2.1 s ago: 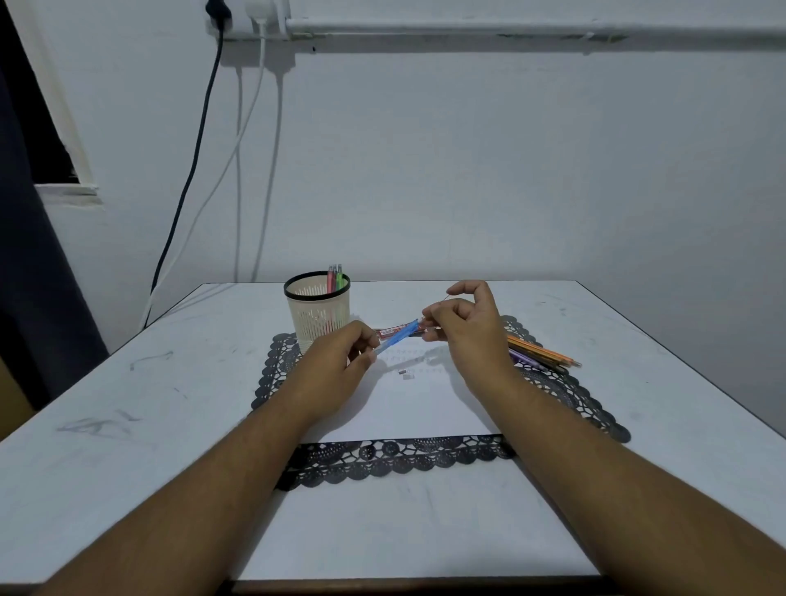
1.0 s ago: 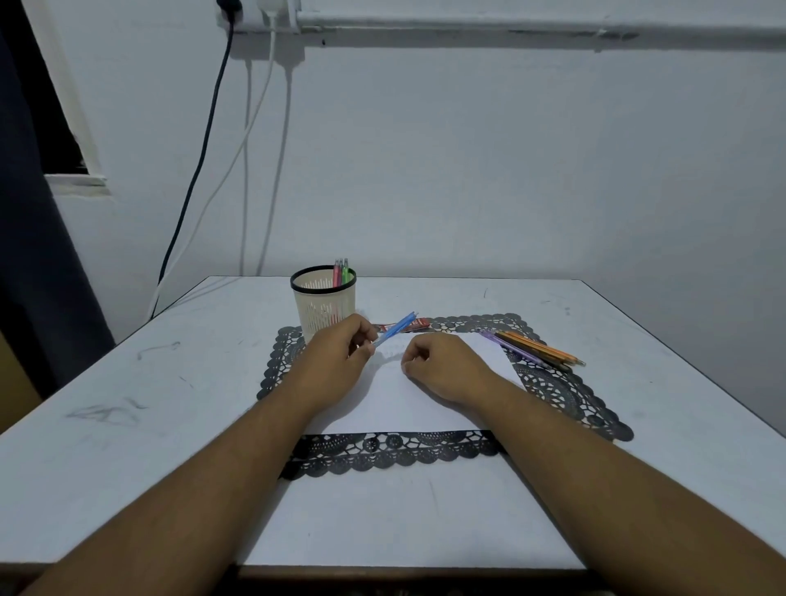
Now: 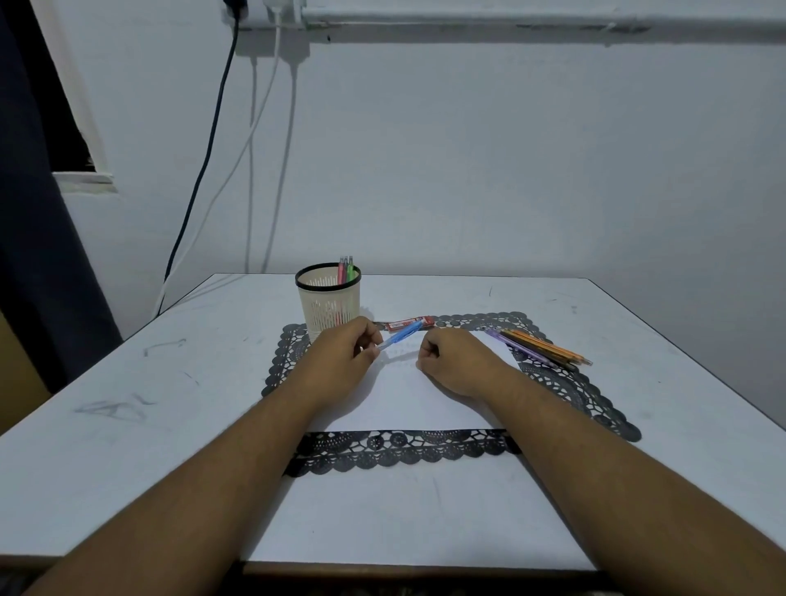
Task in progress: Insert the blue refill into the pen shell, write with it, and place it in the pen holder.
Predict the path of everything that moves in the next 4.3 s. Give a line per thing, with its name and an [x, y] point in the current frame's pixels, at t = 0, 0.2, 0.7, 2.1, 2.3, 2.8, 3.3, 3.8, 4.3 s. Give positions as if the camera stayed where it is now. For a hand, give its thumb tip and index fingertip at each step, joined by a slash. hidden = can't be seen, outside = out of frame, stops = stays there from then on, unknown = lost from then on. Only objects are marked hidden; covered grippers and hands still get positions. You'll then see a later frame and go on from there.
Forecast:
right hand: [420, 357]/[425, 362] [420, 355]/[429, 360] [445, 344]/[431, 345] [433, 334]/[429, 328] [432, 322]/[429, 327] [429, 321]/[428, 331] [429, 321]/[427, 331] [444, 314]/[430, 319] [420, 347]/[418, 350]

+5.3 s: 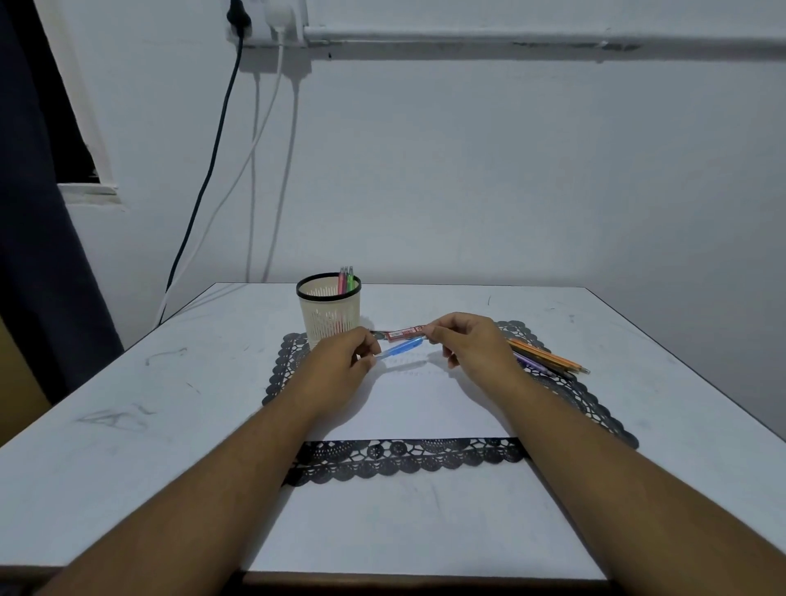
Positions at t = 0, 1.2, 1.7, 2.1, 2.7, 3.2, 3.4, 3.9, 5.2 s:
blue pen: [391, 351] [431, 329] [436, 331] stops
left hand: [372, 355]/[380, 356] [400, 364]/[397, 371] [398, 365]/[399, 372] [399, 366]/[400, 374] stops
right hand: [432, 328]/[427, 333] [464, 285]/[448, 308] [471, 295]/[467, 319] stops

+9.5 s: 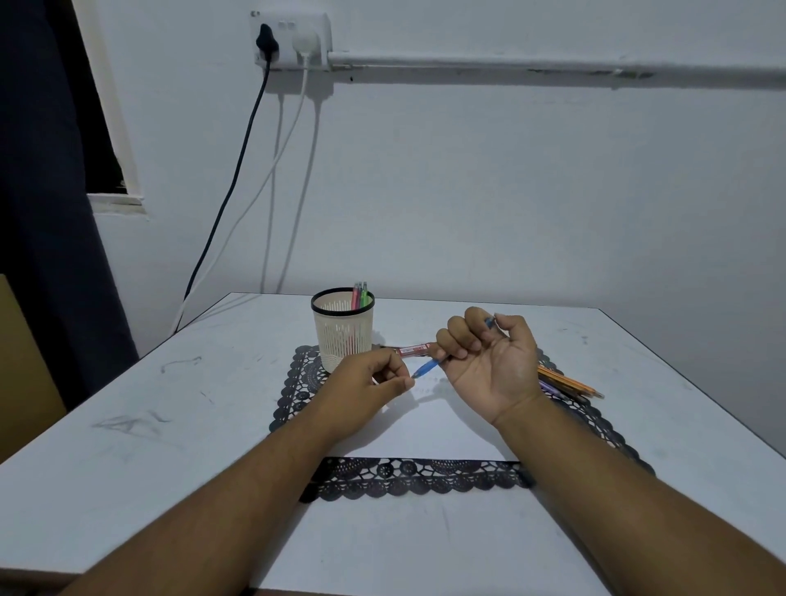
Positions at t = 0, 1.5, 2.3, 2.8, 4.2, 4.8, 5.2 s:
blue pen: [453, 348] [453, 350] [452, 345] [452, 346] [455, 350] [423, 332] [430, 345]
left hand: [411, 380]/[407, 385] [413, 384]/[412, 391] [410, 377]/[406, 382] [410, 377]/[406, 383] [421, 392]/[418, 396] [405, 378]/[398, 386] [400, 381]/[392, 386]
right hand: [487, 317]/[489, 340] [484, 317]/[487, 340] [487, 312]/[477, 338] [488, 317]/[484, 340] [479, 312]/[479, 341] [439, 289]/[426, 306] [461, 301]/[434, 341]

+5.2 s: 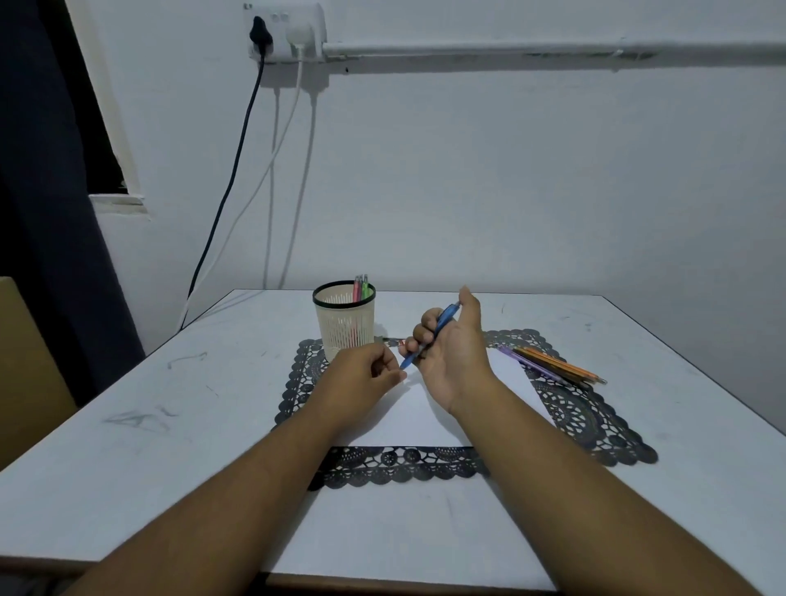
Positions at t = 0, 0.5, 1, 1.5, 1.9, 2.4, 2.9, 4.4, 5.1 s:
right hand: [461, 290]/[435, 331] [467, 299]/[452, 331] [454, 295]/[448, 328] [459, 290]/[450, 326] [460, 291]/[451, 325] [455, 291]/[438, 304] [450, 304]/[452, 323] [460, 304]/[463, 324] [458, 301]/[459, 324]

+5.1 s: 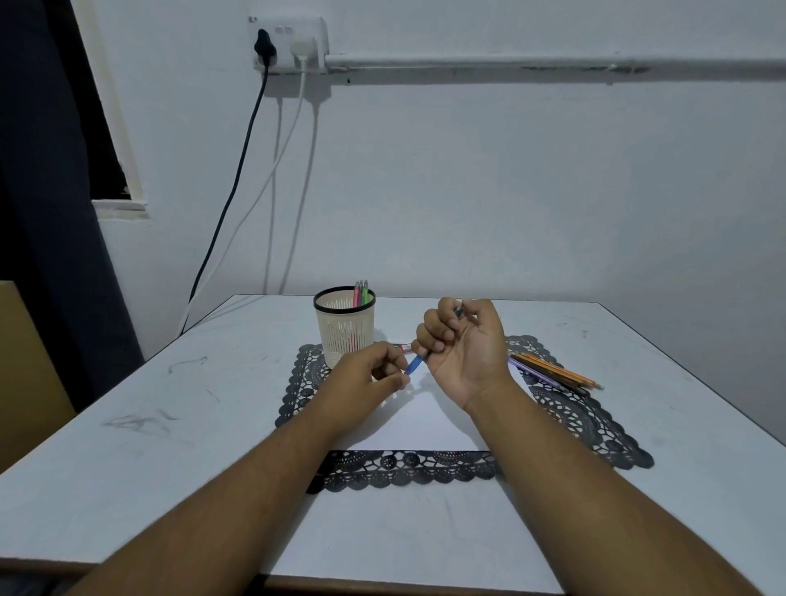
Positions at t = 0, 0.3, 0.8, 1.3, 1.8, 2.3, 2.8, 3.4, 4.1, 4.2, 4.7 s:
blue pen: [435, 342] [436, 339] [447, 337] [446, 337] [440, 337] [440, 337] [451, 333] [452, 334] [442, 323] [440, 322] [520, 321]
left hand: [405, 379]/[405, 374] [405, 378]/[405, 371] [405, 372]/[407, 376] [405, 370]/[405, 377] [406, 374]/[407, 380] [405, 374]/[406, 380] [404, 374]/[410, 370] [405, 371]/[409, 373] [395, 352]/[400, 361] [393, 351]/[399, 359] [373, 356]/[375, 369]
right hand: [456, 306]/[458, 329] [463, 300]/[459, 326] [475, 305]/[479, 323] [479, 302]/[476, 323] [467, 303]/[472, 324] [465, 303]/[470, 325] [483, 297]/[482, 320] [484, 301]/[483, 322] [443, 310]/[437, 316] [434, 315]/[426, 323] [492, 314]/[484, 314]

